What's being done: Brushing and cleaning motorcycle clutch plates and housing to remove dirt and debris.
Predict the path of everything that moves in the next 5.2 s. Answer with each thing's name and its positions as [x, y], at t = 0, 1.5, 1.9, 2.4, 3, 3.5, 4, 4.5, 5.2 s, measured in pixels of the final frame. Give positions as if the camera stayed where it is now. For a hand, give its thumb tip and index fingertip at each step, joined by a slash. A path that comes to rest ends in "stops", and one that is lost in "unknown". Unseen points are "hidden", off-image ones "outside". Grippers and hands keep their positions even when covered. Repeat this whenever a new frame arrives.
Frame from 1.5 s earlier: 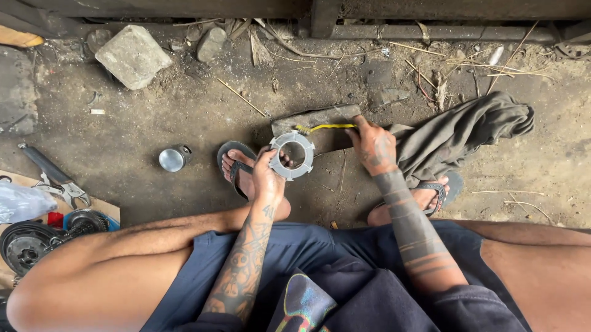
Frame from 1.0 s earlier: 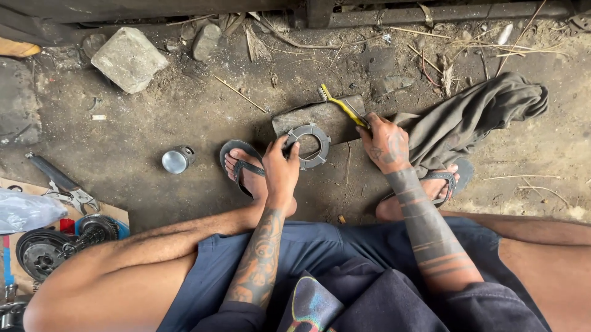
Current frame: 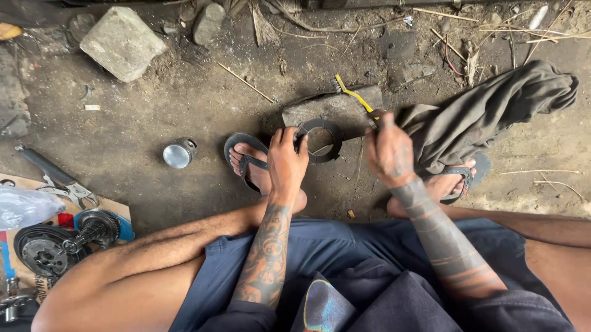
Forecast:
thin metal scraper blade: hidden hidden hidden hidden hidden hidden [360, 114] [339, 123] [339, 132]
left hand: [305, 139]/[297, 133] [304, 135]/[299, 133] [305, 134]/[299, 134] [305, 134]/[299, 134] [304, 136]/[299, 134] [305, 136]/[299, 133] [306, 128]/[287, 126] [282, 112]/[267, 121] [277, 121]/[274, 127]
right hand: [370, 131]/[376, 116] [339, 163]/[319, 139] [338, 161]/[318, 137] [338, 159]/[318, 138] [333, 160]/[315, 135] [329, 153]/[309, 129] [362, 125]/[357, 98] [352, 141]/[350, 129] [348, 148]/[351, 136]

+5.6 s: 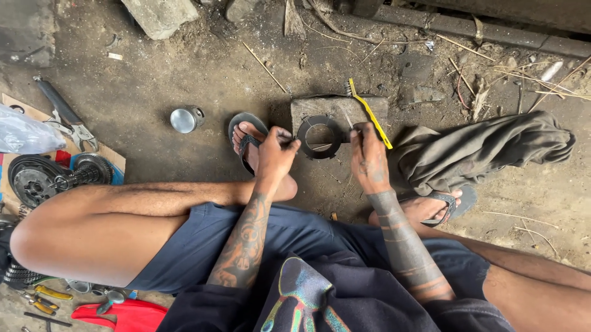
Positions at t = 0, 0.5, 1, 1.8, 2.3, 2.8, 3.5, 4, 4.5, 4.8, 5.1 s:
ring-shaped clutch plate: [319, 137] [316, 138] [312, 131] [320, 126] stops
yellow wire brush: [370, 113] [370, 113] [370, 113] [411, 132] [382, 131] [356, 135] [378, 124] [367, 123] [392, 105] [380, 117] [362, 122]
thin metal scraper blade: [350, 124] [402, 89] hidden hidden hidden hidden hidden hidden hidden hidden hidden
left hand: [299, 142]/[289, 137] [302, 145]/[288, 140] [296, 137]/[288, 123] [319, 144]/[302, 109] [322, 149]/[301, 110] stops
right hand: [352, 134]/[350, 130] [402, 115]/[406, 105] [397, 120]/[392, 105] [399, 140]/[404, 140] [380, 128]/[387, 127] [353, 138]/[359, 135] [366, 125]/[369, 121] [359, 131]/[358, 125] [383, 111]/[384, 109] [368, 122]/[370, 120] [363, 128]/[366, 122]

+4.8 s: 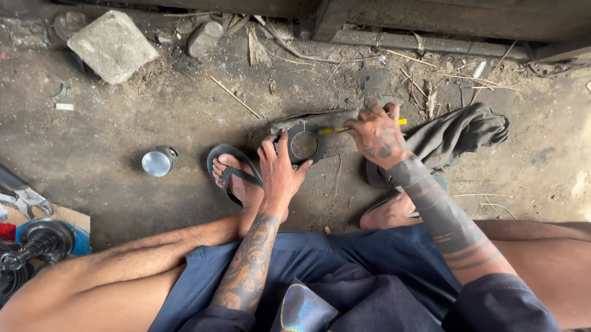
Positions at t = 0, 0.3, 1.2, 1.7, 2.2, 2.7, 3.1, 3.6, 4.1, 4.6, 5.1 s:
ring-shaped clutch plate: [304, 144] [304, 144] [303, 143] [302, 143] [302, 142] [302, 143] [301, 143] [303, 144] [307, 143] [315, 140] [315, 133]
yellow wire brush: [360, 127] [345, 134] [328, 166] [327, 162] [327, 161] [325, 155] [327, 160] [360, 156] [345, 163] [376, 149] [361, 144]
thin metal scraper blade: hidden hidden [319, 158] [316, 154] [316, 152] [313, 147] [315, 153] [336, 145] [354, 138] [372, 131] [362, 132]
left hand: [309, 165]/[285, 132] [309, 165]/[285, 132] [318, 170]/[281, 138] [314, 171]/[279, 138] [314, 171]/[279, 136] [312, 172]/[278, 137] [314, 171]/[279, 138] [314, 171]/[279, 138] [319, 172]/[283, 140] [327, 164]/[294, 135] [326, 157]/[294, 129]
right hand: [349, 133]/[349, 130] [345, 139]/[346, 133] [326, 177]/[323, 158] [325, 172]/[322, 154] [326, 173]/[321, 153] [323, 165]/[318, 148] [329, 169]/[322, 155] [355, 164]/[356, 154] [340, 173]/[344, 166] [370, 149]/[372, 140] [357, 143]/[360, 136]

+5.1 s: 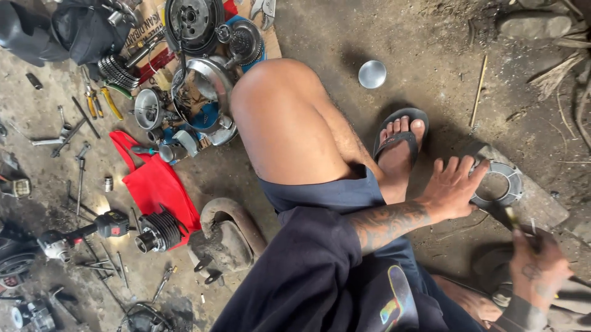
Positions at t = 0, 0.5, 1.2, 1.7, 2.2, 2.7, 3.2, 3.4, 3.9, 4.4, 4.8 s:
yellow wire brush: [522, 235] [531, 237] [531, 224] [550, 246] [523, 234] [536, 232] [560, 245] [529, 232] [538, 231] [555, 241] [556, 240]
thin metal scraper blade: [534, 228] [544, 229] [554, 227] [562, 225] [556, 218] [550, 212] [568, 216] [548, 215] [559, 217] [575, 216] [569, 213]
left hand: [472, 209]/[486, 163] [471, 201]/[481, 167] [489, 192]/[485, 155] [483, 177]/[489, 151] [487, 175]/[492, 153] [491, 176]/[492, 163] [489, 174]/[489, 158] [492, 180]/[485, 154] [488, 181]/[489, 150] [487, 180]/[490, 158] [485, 179]/[490, 160]
right hand: [517, 230]/[525, 228] [519, 234]/[539, 234] [527, 228]/[532, 224] [533, 229]/[542, 230] [517, 228]/[518, 230] [525, 222]/[531, 219] [540, 221]/[547, 222] [520, 223]/[528, 224] [529, 225]/[534, 224] [547, 220]/[545, 221] [542, 219]/[545, 222]

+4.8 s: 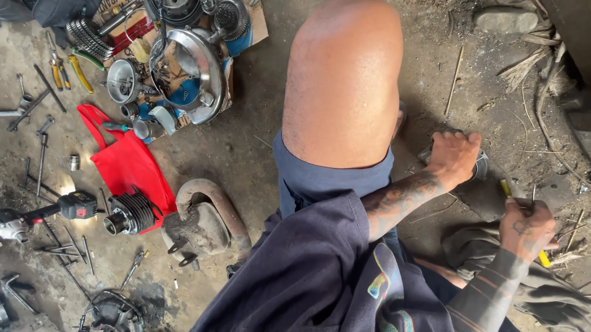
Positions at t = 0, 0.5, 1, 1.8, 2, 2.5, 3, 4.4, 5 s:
ring-shaped clutch plate: [470, 165] [470, 166] [470, 167] [505, 182] [539, 189] [567, 179] outside [521, 215] [522, 237]
yellow wire brush: [522, 219] [530, 227] [517, 214] [515, 205] [530, 213] [587, 245] outside [516, 238] outside
thin metal scraper blade: [534, 195] [539, 199] [539, 202] hidden hidden hidden outside [549, 238] [577, 246]
left hand: [463, 163]/[468, 145] [461, 164]/[468, 143] [464, 156]/[464, 144] [509, 180]/[503, 176] [539, 177]/[532, 167] [539, 171]/[551, 159] [583, 215]/[577, 204] [529, 177]/[520, 172] [484, 208]/[540, 232]
right hand: [511, 201]/[513, 204] [521, 210]/[519, 206] [507, 207]/[515, 206] [499, 202]/[506, 196] [495, 195]/[500, 190] outside outside [527, 234]/[512, 231] outside

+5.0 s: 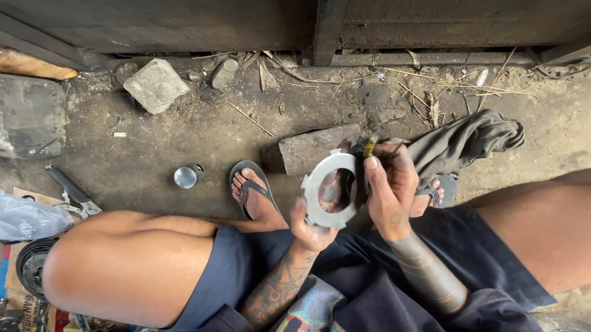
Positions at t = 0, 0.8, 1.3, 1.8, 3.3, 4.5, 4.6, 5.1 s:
ring-shaped clutch plate: [333, 190] [331, 181] [333, 184] [334, 182] [321, 176] [310, 174] [314, 174] [316, 172]
yellow wire brush: [368, 159] [360, 164] [359, 171] [364, 179] [365, 208] [385, 190] [374, 203] [377, 198]
thin metal scraper blade: [350, 166] [356, 159] [351, 166] [342, 175] [331, 204] [350, 187] [336, 208] [343, 201]
left hand: [297, 202]/[336, 176] [303, 165]/[335, 135] [304, 162]/[344, 140] [310, 148]/[346, 144] [285, 167]/[325, 132] [278, 175]/[307, 133] [281, 172]/[312, 132] [282, 168]/[319, 134]
right hand: [369, 156]/[368, 153] [348, 161]/[351, 166] [343, 169]/[348, 170] [340, 172]/[341, 169] [336, 204]/[332, 195] [363, 185]/[354, 175] [352, 201]/[358, 212] [355, 199]/[364, 203]

